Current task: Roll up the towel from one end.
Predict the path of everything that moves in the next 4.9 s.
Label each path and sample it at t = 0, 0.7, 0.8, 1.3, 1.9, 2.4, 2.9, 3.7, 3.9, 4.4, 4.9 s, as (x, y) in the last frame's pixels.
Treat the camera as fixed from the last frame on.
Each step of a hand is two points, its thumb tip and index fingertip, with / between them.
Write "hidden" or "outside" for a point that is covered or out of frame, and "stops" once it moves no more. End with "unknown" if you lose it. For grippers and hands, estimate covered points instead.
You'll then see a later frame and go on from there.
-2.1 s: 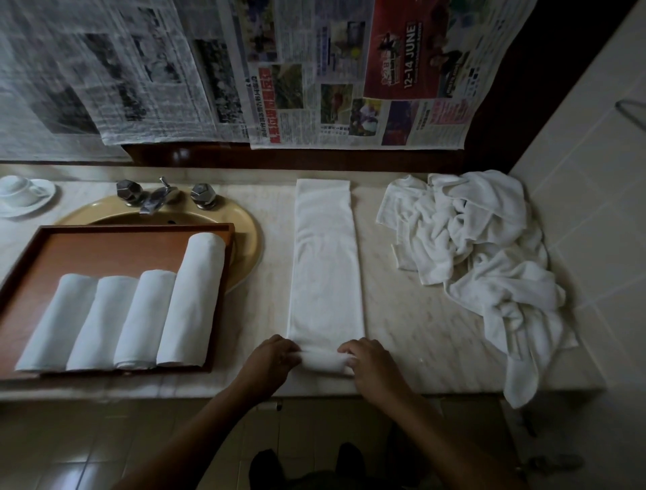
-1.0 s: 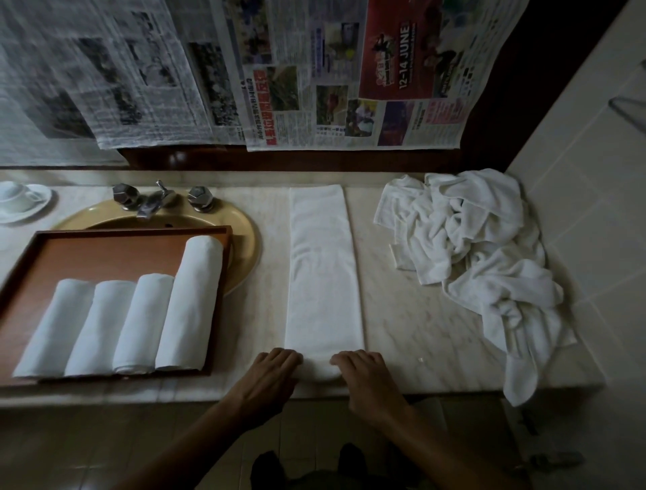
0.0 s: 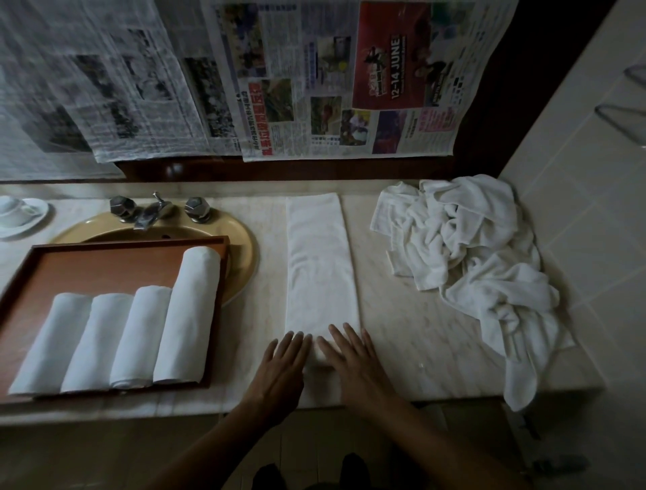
white hand towel: (321, 283) (319, 302) (319, 301) (320, 295) (319, 284) (320, 310) (318, 306) (319, 316) (320, 316) (319, 315) (320, 310)
left hand: (300, 395)/(305, 348) (299, 391)/(304, 368) (299, 385)/(301, 360) (292, 364)/(284, 346) (309, 357)/(314, 317) (305, 389)/(304, 362) (301, 363)/(293, 352) (316, 389)/(315, 356) (314, 391)/(313, 361) (309, 394)/(309, 362) (317, 388)/(315, 351)
right hand: (344, 385)/(321, 340) (343, 379)/(338, 357) (345, 370)/(341, 346) (342, 388)/(331, 357) (344, 360)/(336, 318) (344, 387)/(338, 361) (337, 379)/(329, 359) (292, 316)/(288, 290) (284, 276)/(282, 256) (326, 256)/(336, 242) (343, 393)/(327, 350)

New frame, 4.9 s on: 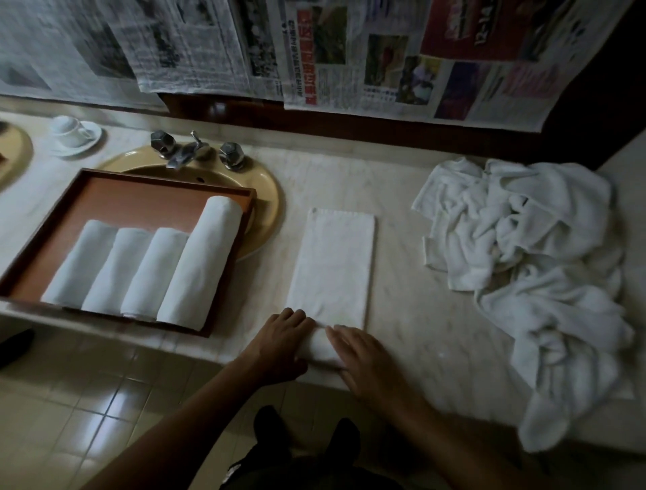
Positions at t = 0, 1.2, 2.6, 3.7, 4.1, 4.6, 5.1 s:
white hand towel: (331, 288) (321, 278) (309, 310) (313, 296) (305, 325) (305, 320) (308, 310)
left hand: (310, 366)/(317, 328) (290, 311)/(283, 313) (276, 341)/(283, 320) (298, 338)/(303, 291) (287, 366)/(294, 318) (294, 323)/(290, 317) (292, 338)/(293, 310)
right hand: (337, 377)/(330, 331) (338, 331)/(337, 313) (315, 348)/(324, 328) (320, 338)/(314, 289) (310, 368)/(307, 322) (307, 356)/(316, 313) (315, 346)/(311, 303)

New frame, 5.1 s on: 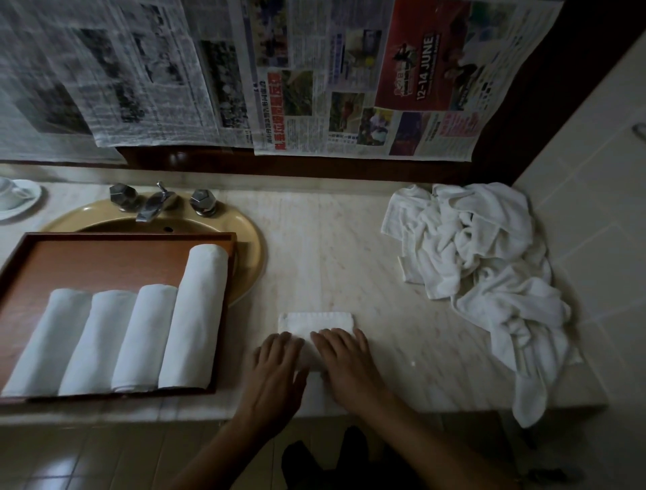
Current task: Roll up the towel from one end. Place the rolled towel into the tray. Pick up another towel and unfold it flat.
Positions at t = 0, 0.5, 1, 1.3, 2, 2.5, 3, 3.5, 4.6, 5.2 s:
white hand towel: (315, 343) (310, 345) (302, 333) (288, 342) (85, 384) outside (39, 344) (15, 346) (13, 337) (13, 337)
left hand: (307, 373)/(301, 346) (304, 340)/(305, 336) (287, 318)/(284, 325) (274, 319)/(267, 319) outside/(22, 389) outside outside outside (4, 368)/(19, 334) (278, 392)/(288, 362)
right hand: (327, 377)/(316, 335) (327, 372)/(307, 327) (323, 352)/(304, 308) (298, 371)/(285, 314) (96, 336)/(99, 334) outside (9, 300)/(39, 298) (2, 286)/(34, 285) (85, 390)/(112, 360) (359, 450)/(373, 426)

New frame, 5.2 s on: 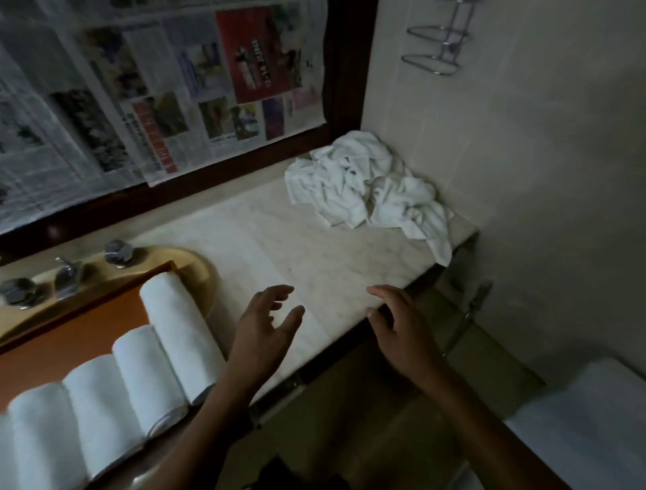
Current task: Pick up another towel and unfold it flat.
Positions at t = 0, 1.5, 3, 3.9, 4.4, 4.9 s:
white hand towel with small label: (412, 209) (424, 209) (344, 320) (323, 349) (337, 342) (326, 311)
left hand: (299, 307)/(292, 288) (420, 212)/(401, 178) (245, 328)/(239, 332) (258, 374)/(261, 380) (245, 367)/(243, 368) (241, 304)/(239, 306)
right hand: (368, 310)/(368, 293) (428, 180)/(419, 179) (361, 268)/(373, 258) (373, 254)/(380, 264) (381, 258)/(392, 269) (373, 233)/(377, 235)

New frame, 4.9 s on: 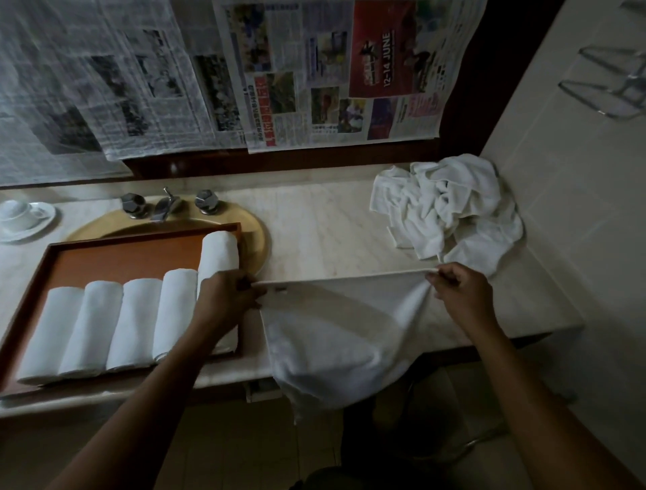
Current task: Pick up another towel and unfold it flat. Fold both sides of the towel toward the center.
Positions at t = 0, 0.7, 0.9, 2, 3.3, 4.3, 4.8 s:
white hand towel with small label: (338, 333) (344, 238) (338, 241) (344, 262) (340, 273) (345, 264) (335, 265)
left hand: (262, 288)/(260, 290) (275, 157)/(275, 159) (274, 167)/(274, 167) (311, 295)/(302, 277) (369, 281)/(358, 266) (401, 264)/(397, 263) (329, 245)/(333, 248)
right hand: (427, 275)/(431, 279) (386, 147)/(387, 150) (375, 160)/(376, 163) (372, 276)/(370, 254) (375, 241)/(372, 234) (370, 168)/(367, 169) (322, 166)/(321, 168)

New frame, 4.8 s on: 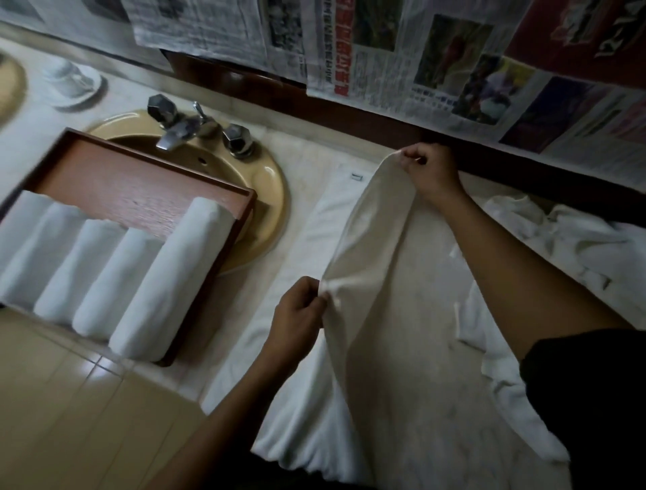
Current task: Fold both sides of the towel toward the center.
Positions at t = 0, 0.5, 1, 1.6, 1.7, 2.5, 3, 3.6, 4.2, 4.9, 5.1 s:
white hand towel with small label: (328, 318) (310, 291) (303, 289) (304, 287) (303, 286) (297, 298) (294, 298) (295, 301) (279, 321) (287, 311) (273, 321)
left hand: (326, 295)/(329, 302) (290, 281)/(289, 293) (271, 276)/(266, 288) (270, 285)/(262, 290) (270, 284)/(263, 289) (261, 299)/(250, 306) (258, 335)/(255, 344) (227, 344)/(221, 361) (164, 439)/(163, 451) (103, 479)/(106, 469) (133, 433)/(137, 433)
right hand: (399, 156)/(397, 156) (352, 170)/(354, 174) (357, 171)/(359, 176) (350, 172)/(359, 168) (342, 183)/(345, 175) (333, 213)/(338, 189) (307, 255)/(314, 228) (302, 259)/(306, 230) (273, 326)/(265, 287) (268, 325)/(271, 293) (281, 377)/(291, 353)

